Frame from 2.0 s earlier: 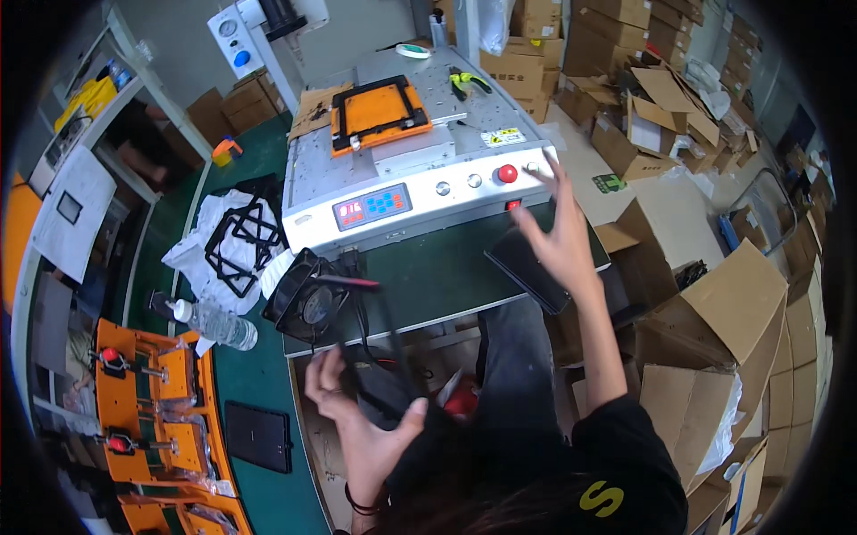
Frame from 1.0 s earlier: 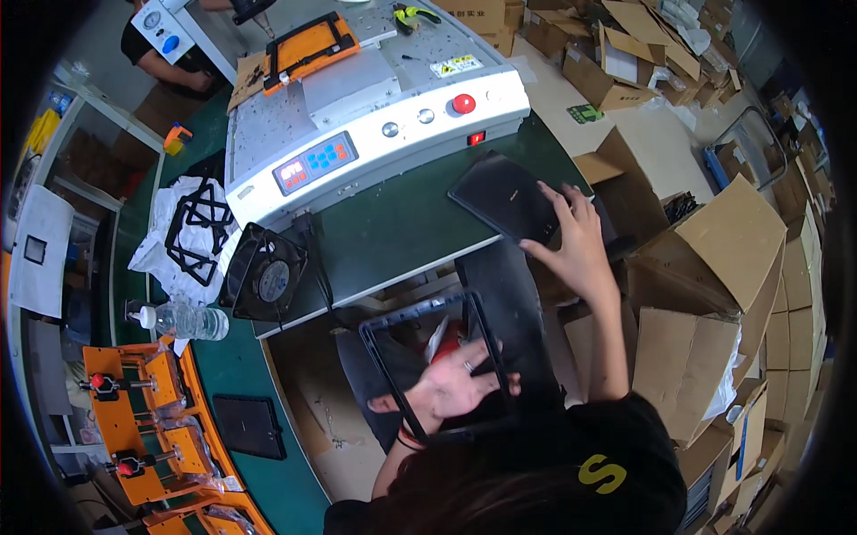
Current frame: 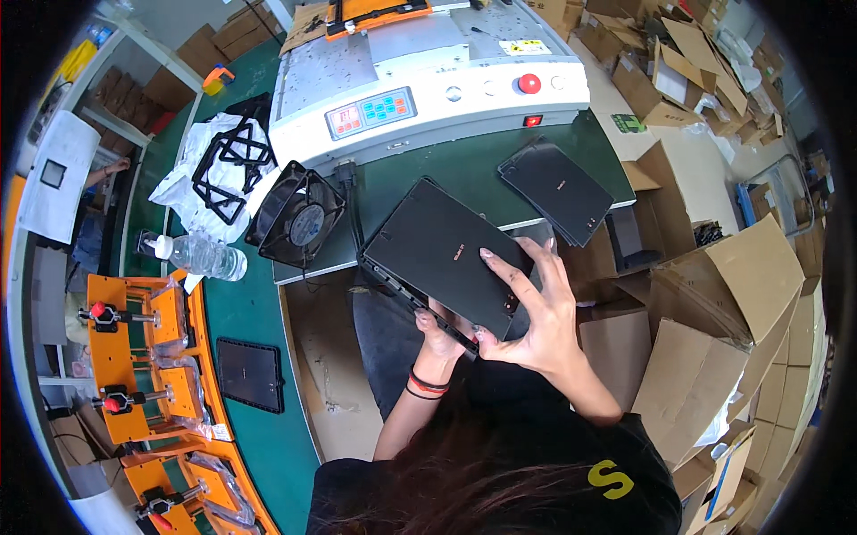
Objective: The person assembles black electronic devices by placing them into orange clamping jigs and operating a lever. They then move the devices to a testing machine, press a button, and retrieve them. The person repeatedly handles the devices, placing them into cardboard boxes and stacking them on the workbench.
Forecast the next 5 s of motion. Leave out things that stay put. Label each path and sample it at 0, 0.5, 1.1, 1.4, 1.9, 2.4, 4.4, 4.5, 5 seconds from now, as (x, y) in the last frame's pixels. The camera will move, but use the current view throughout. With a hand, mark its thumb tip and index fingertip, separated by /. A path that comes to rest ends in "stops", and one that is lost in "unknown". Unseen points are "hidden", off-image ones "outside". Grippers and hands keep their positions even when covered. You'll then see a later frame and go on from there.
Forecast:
black plastic tablet frame: (442, 270) (439, 267) (433, 276) (440, 277) (390, 330) (237, 446) hidden hidden (210, 389)
black tablet back panel: (449, 257) (443, 260) (434, 275) (441, 276) (386, 331) (230, 454) hidden hidden (209, 390)
left hand: (411, 316)/(453, 243) (398, 313)/(457, 222) (397, 335)/(456, 238) (392, 339)/(460, 241) unknown
right hand: (482, 330)/(492, 257) (473, 332)/(485, 260) (461, 331)/(453, 278) (468, 338)/(456, 283) (411, 316)/(395, 259) (318, 443)/(275, 431) (197, 388)/(198, 388) (201, 386)/(204, 384) (222, 391)/(225, 388)

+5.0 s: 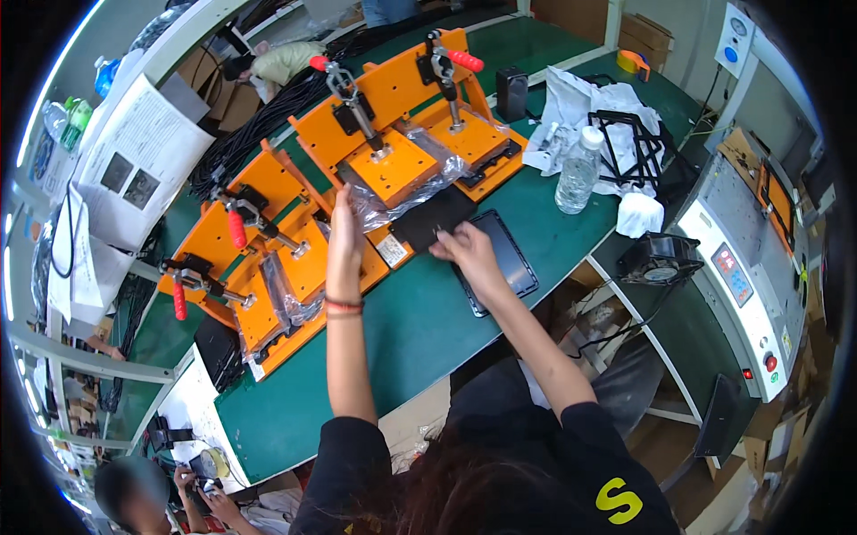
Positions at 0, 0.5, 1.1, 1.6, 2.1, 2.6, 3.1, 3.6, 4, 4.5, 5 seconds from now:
black plastic tablet frame: (433, 218) (488, 253) (491, 254) stops
black tablet back panel: (433, 218) (488, 253) (491, 254) stops
red-handled toggle clamp lever: (320, 63) (305, 46) (371, 110) stops
left hand: (348, 182)/(359, 186) (263, 29)/(301, 19) (448, 189)/(464, 186) (434, 202)/(429, 181) (437, 103)/(426, 89) (453, 277)/(431, 257) (474, 280)/(443, 262) (482, 285)/(445, 267) (466, 316)/(455, 272) (579, 293)/(579, 275) (711, 315)/(700, 334)
right hand: (444, 235)/(444, 235) (503, 300)/(502, 292) (537, 304)/(521, 278) (533, 311)/(513, 286) (538, 336)/(540, 306) (524, 269)/(539, 242) (529, 270)/(544, 241) (526, 271)/(542, 242) (524, 352)/(508, 324) (584, 407)/(594, 379) unknown

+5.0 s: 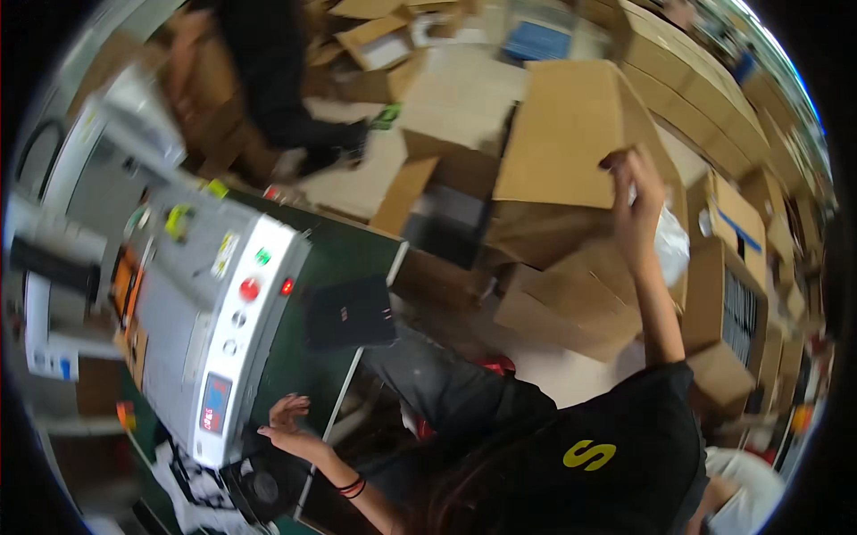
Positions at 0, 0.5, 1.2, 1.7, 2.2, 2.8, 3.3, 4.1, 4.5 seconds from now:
black plastic tablet frame: hidden hidden hidden (682, 118) (315, 434) (281, 466) (290, 448) (334, 502) (338, 490)
left hand: (259, 428)/(285, 395) (263, 399)/(276, 375) (269, 393)/(286, 377) (287, 402)/(302, 382) (301, 505)/(290, 442) (334, 520)/(299, 499) (360, 518)/(306, 488) outside/(277, 499) outside/(280, 502)
right hand: (609, 163)/(607, 166) (580, 203)/(580, 197) (580, 193)/(580, 185) (694, 115)/(691, 98) (275, 380)/(269, 380) (363, 481)/(332, 453) (372, 442)/(356, 428) (388, 476)/(379, 469) (380, 450)/(383, 453)

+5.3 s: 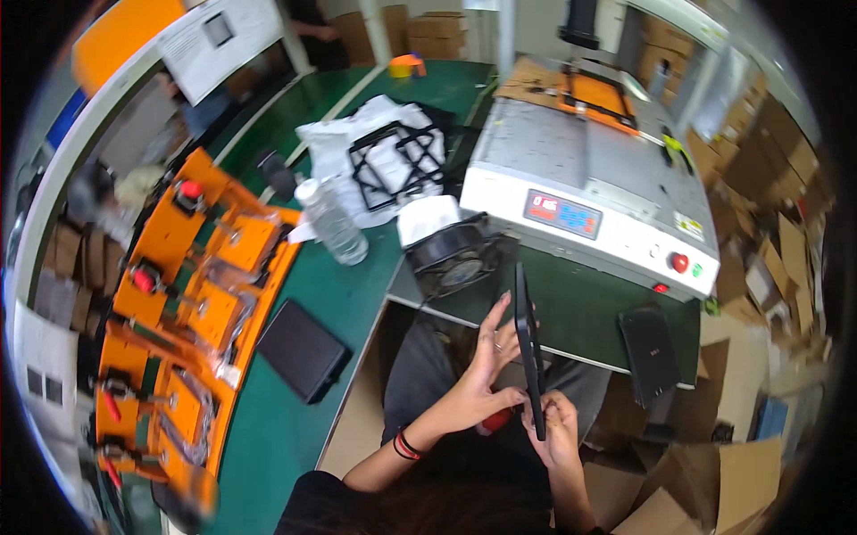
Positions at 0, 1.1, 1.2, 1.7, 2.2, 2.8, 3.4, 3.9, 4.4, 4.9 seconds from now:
black plastic tablet frame: (599, 96) (599, 96) (599, 96) (593, 105) (588, 106) (421, 215) (405, 302) (447, 317) (578, 335) (568, 407)
black plastic tablet frame: (529, 350) (650, 342) (655, 339) (653, 370) (665, 383) (658, 121) (613, 125) (626, 132) stops
left hand: (532, 391)/(504, 297) (594, 240)/(581, 211) (623, 181)/(584, 146) (628, 125)/(563, 74) (616, 118)/(562, 73) (496, 311)/(353, 188) (422, 359)/(354, 276) (467, 387)/(402, 281) (573, 408)/(552, 305) (509, 389)/(562, 430)
right hand: (552, 406)/(541, 408) (622, 394)/(606, 401) (624, 394)/(611, 400) (640, 430)/(622, 425) (651, 439)/(636, 434) (654, 193)/(648, 182) (611, 139)/(606, 142) (679, 265)/(704, 244) (690, 322)/(718, 282) (657, 386)/(578, 309)

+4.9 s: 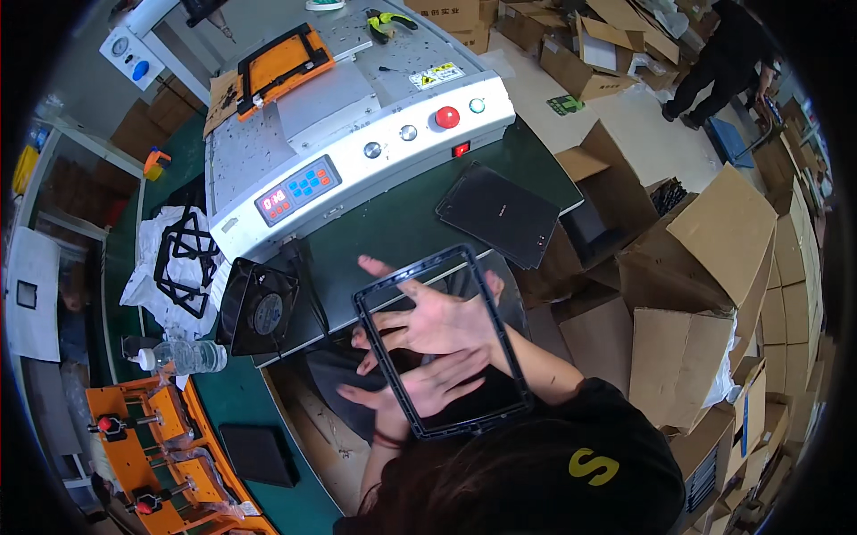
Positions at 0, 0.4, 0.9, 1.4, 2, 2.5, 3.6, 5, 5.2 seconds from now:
black plastic tablet frame: (442, 342) (412, 379) (381, 303) (387, 300) (381, 304) (384, 301) outside outside (283, 534)
black tablet back panel: (498, 214) (498, 214) (510, 198) (398, 291) (391, 291) (388, 298) outside outside (283, 534)
left hand: (373, 374)/(472, 351) (398, 379)/(477, 354) (345, 346)/(411, 255) (356, 349)/(397, 266) (345, 359)/(386, 245) (348, 358)/(392, 246) outside outside outside
right hand: (505, 260)/(365, 262) (518, 282)/(526, 197) (545, 240)/(543, 183) (443, 367)/(444, 285) (433, 366)/(430, 291) (425, 367)/(411, 306) (305, 528)/(287, 524) outside outside/(257, 528)

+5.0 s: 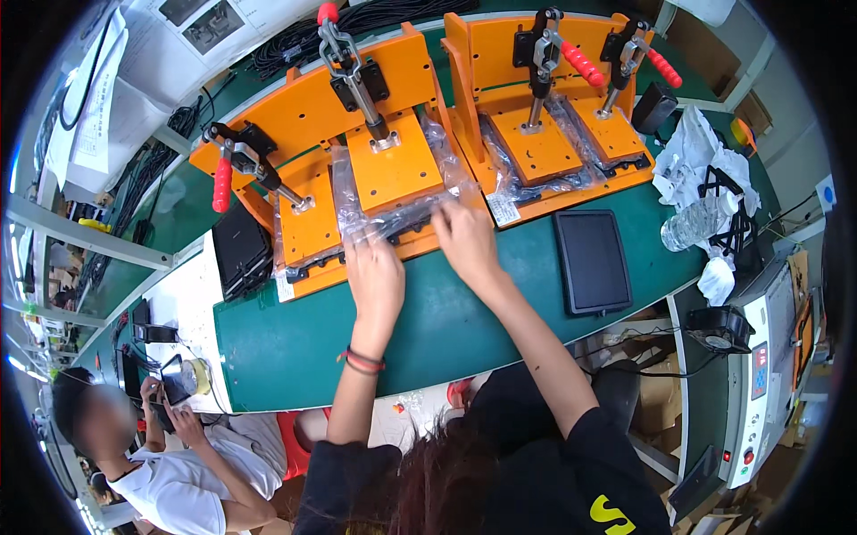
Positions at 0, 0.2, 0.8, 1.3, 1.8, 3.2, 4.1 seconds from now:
black plastic tablet frame: (399, 227) (410, 214) (429, 273) (458, 302) stops
black tablet back panel: (399, 227) (410, 214) (429, 273) (458, 302) stops
clear plastic protective film: (404, 211) (406, 208) (404, 217) (404, 217) (408, 209) (388, 197) (395, 210)
left hand: (380, 247)/(369, 226) (389, 216)/(383, 191) (430, 327)/(399, 293) (410, 353)/(384, 325) (346, 163)/(349, 178) (322, 145)/(340, 135) (303, 163)/(315, 145)
right hand: (433, 214)/(432, 207) (429, 205)/(440, 191) (464, 333)/(485, 273) (506, 344)/(528, 298) (436, 133)/(432, 145) (415, 126)/(401, 124) (399, 89)/(407, 77)

